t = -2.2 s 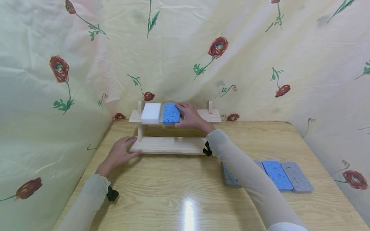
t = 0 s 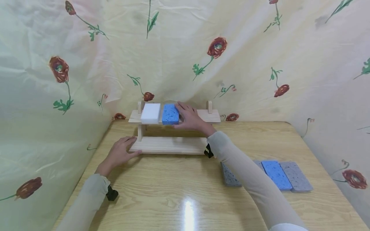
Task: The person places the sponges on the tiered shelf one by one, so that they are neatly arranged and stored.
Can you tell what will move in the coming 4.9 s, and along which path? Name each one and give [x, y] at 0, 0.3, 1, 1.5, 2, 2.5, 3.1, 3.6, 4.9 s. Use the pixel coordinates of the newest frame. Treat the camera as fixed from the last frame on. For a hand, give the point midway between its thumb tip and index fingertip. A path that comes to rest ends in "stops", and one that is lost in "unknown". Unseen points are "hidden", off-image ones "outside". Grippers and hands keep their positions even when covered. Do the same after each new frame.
right hand: [179, 115] [179, 116] [184, 127] [189, 132] [197, 137] [206, 140] [214, 145] [220, 149] [229, 160]

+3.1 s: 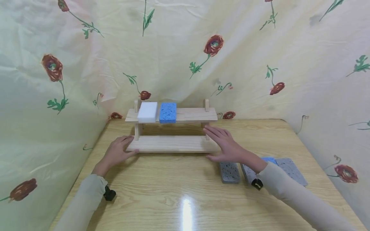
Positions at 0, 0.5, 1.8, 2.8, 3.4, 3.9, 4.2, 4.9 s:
right hand: [211, 143] [217, 147] [226, 157] [234, 166] [236, 168] stops

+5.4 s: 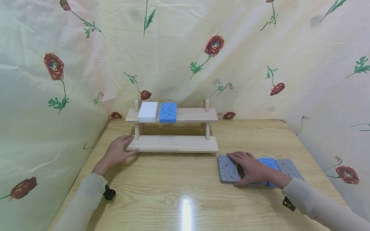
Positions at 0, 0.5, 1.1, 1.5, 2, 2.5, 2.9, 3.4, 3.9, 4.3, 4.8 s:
gray speckled sponge: [228, 169] [227, 169] [227, 168] [228, 166] [228, 163] [229, 157] [229, 154] [227, 152] [225, 149] [223, 145] [222, 142]
right hand: [236, 169] [235, 168] [235, 167] [236, 166] [236, 163] [238, 158] [238, 155] [236, 153] [234, 149] [232, 145] [231, 143]

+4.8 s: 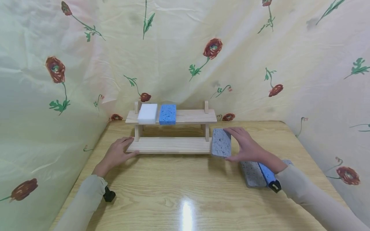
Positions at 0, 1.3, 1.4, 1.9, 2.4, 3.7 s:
gray speckled sponge: [221, 143] [216, 135] [215, 135] [213, 132] [210, 129] [202, 123]
right hand: [230, 144] [225, 136] [225, 136] [222, 132] [220, 129] [211, 124]

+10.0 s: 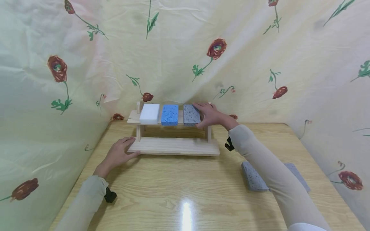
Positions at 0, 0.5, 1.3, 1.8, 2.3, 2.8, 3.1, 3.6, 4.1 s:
right hand: [200, 115] [200, 115] [200, 115] [200, 115] [201, 115] [206, 118] [211, 122] [220, 130] [232, 140]

